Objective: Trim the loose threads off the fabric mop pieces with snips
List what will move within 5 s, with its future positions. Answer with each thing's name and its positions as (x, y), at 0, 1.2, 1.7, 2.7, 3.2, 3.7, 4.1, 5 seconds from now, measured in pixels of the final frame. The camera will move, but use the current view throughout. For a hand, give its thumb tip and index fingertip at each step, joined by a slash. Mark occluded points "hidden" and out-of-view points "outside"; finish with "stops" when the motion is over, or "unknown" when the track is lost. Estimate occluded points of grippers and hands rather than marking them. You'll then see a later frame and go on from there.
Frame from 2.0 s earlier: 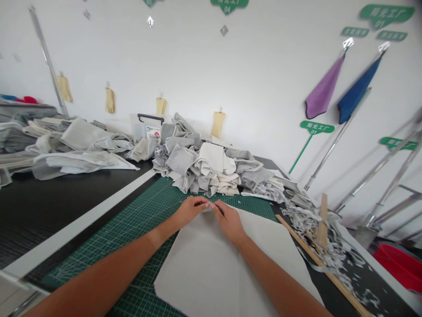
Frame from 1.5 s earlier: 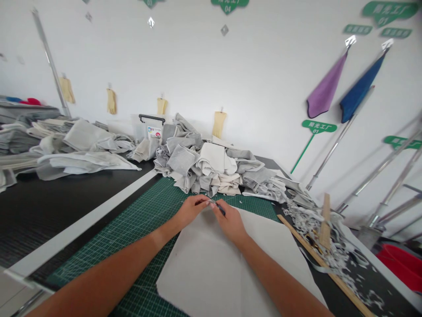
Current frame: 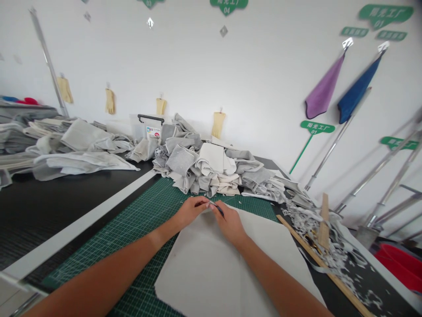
light gray fabric piece: (235, 266) (235, 264) (236, 263) (267, 232) (259, 232) (250, 232) (231, 260) (227, 265)
small blue thread snips: (218, 210) (218, 209) (224, 203) (279, 162) (299, 171) (324, 182) (265, 206) (231, 208)
right hand: (214, 207)/(214, 212) (215, 206)/(214, 211) (217, 201)/(216, 205) (269, 160)/(269, 165) unknown

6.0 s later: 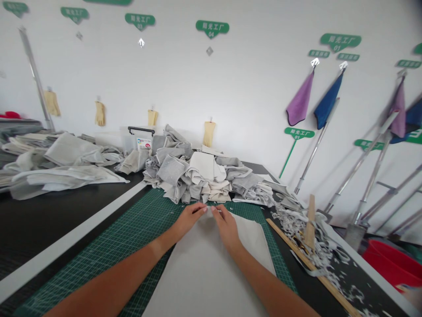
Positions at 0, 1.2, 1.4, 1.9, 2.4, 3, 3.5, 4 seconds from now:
light gray fabric piece: (216, 273) (214, 277) stops
right hand: (215, 209)/(214, 215) (209, 212)/(208, 215) (209, 213)/(208, 216) (209, 213)/(208, 215) (208, 213)/(208, 212) stops

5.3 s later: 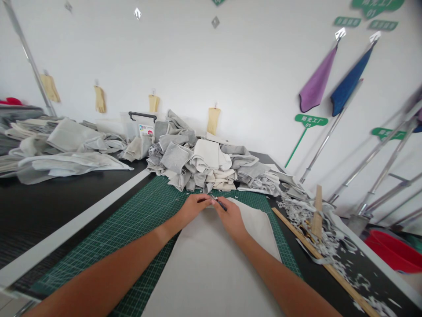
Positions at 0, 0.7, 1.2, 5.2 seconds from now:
light gray fabric piece: (219, 266) (220, 264) (222, 263) (224, 257)
small blue thread snips: (220, 203) (226, 202) (226, 200) (212, 195)
right hand: (216, 201)/(213, 205) (220, 201)/(217, 202) (220, 200)/(218, 200) (204, 194)/(205, 199)

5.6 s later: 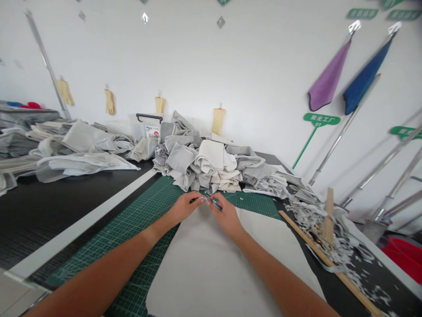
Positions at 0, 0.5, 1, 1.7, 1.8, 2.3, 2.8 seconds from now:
left hand: (204, 199)/(207, 201) (203, 197)/(206, 203) (205, 200)/(207, 202) (205, 201)/(209, 202) (205, 201)/(209, 203) (206, 201)/(203, 210) (206, 201)/(209, 205)

